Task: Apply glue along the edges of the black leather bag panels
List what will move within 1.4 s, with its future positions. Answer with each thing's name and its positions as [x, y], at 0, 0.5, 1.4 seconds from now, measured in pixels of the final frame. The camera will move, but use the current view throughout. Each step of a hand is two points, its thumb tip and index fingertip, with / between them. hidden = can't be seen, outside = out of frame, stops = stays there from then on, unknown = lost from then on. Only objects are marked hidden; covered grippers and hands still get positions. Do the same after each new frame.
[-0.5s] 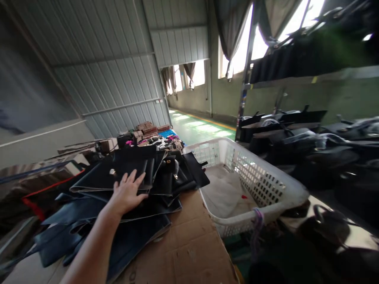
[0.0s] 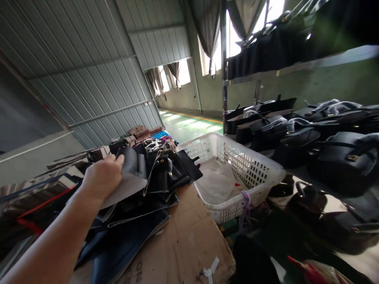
black leather bag panel with metal clasp: [121, 177] [201, 227] [200, 229]
left hand: [115, 168]/[120, 163] [220, 224]/[205, 206] [174, 226]/[170, 224]

